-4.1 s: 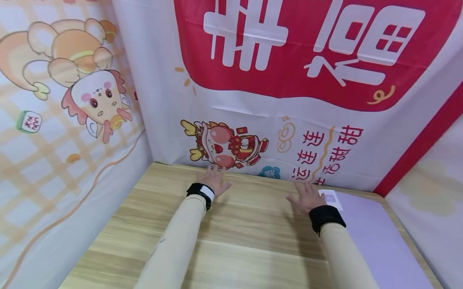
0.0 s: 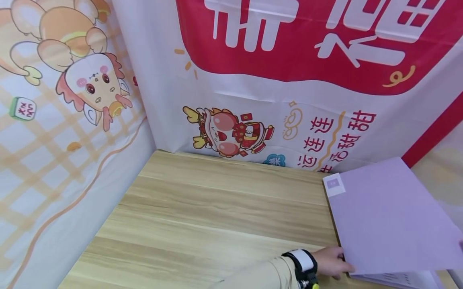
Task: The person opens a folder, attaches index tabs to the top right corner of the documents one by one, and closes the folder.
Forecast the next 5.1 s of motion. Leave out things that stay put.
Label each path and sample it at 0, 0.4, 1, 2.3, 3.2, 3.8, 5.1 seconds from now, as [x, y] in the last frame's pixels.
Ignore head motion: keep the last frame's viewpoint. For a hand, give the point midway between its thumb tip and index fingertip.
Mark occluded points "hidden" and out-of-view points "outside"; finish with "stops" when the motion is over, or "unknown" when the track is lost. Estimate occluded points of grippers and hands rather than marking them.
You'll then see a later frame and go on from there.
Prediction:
purple folder with clipped documents: [391, 221] [378, 219] [355, 221] [313, 224] [259, 225] [256, 221] [274, 220]
left hand: [345, 268] [335, 250] [241, 177] [195, 165] [195, 167] [210, 195] [202, 191]

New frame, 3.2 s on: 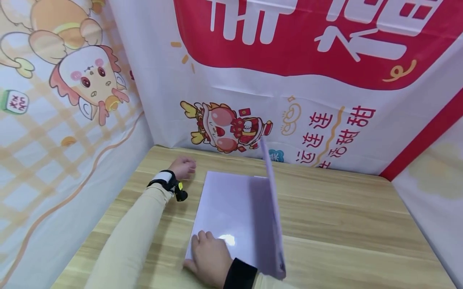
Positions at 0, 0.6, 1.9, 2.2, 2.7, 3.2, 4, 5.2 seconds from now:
purple folder with clipped documents: [257, 221] [254, 217] [271, 217] [269, 218] [266, 220] [264, 220] [257, 217] [252, 213]
left hand: [192, 163] [208, 191] [200, 187] [199, 187] [199, 190] [198, 188] [195, 180] [222, 169]
right hand: [187, 250] [199, 227] [325, 221] [326, 230] [319, 243] [320, 247] [310, 246] [317, 238]

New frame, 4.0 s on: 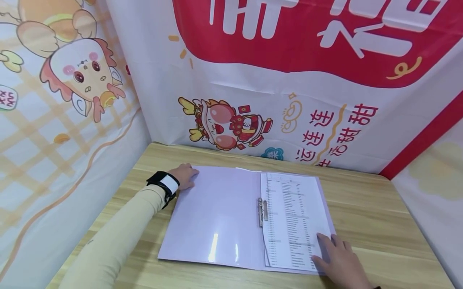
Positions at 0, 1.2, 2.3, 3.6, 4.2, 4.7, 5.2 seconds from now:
left hand: [193, 178] [221, 168] [235, 219] [222, 212] [219, 219] [215, 214] [213, 217]
right hand: [310, 246] [317, 239] [303, 240] [255, 209] [255, 211] [254, 211] [251, 214]

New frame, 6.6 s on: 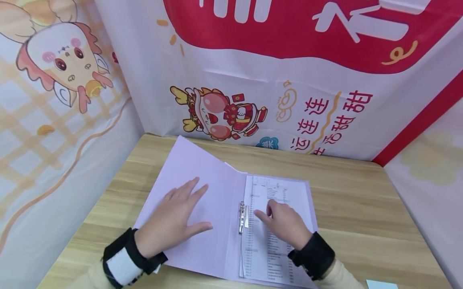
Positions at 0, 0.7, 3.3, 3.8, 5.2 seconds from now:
light blue index tab pad: [382, 285] hidden [382, 278] [369, 264] [292, 253]
left hand: [207, 206] [287, 272] [294, 284] [295, 275] [275, 247]
right hand: [256, 215] [315, 231] [388, 283] [377, 271] [293, 256]

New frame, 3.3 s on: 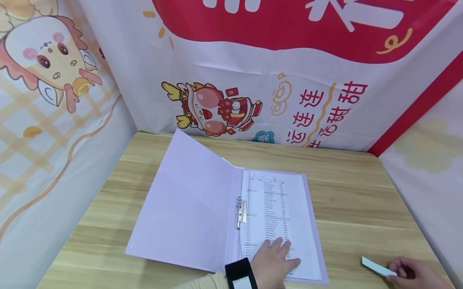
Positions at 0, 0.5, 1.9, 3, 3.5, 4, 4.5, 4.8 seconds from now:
light blue index tab pad: [378, 267] [366, 255] [291, 249] [283, 241] [284, 242] [283, 244] [284, 247] [285, 248]
left hand: [292, 278] [294, 268] [273, 242] [277, 241] [277, 242] [276, 242] stops
right hand: [384, 273] [373, 261] [290, 251] [290, 239] [288, 240] [289, 243] [291, 245] [296, 247]

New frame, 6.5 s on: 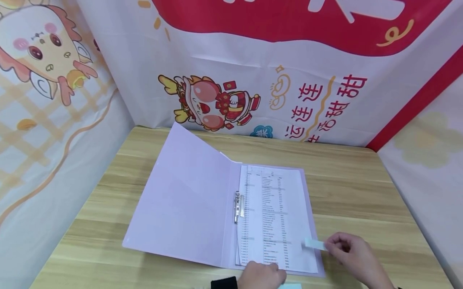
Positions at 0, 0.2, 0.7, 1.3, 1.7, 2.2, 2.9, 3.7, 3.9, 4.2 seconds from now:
single light blue index tab: [316, 244] [317, 245] [320, 257] [317, 264] [321, 235] [310, 176] [302, 175] stops
left hand: outside outside [298, 273] [300, 274] [305, 266] [284, 185] [290, 184] [291, 188] stops
right hand: [321, 245] [323, 246] [323, 255] [320, 262] [325, 234] [314, 176] [305, 175] stops

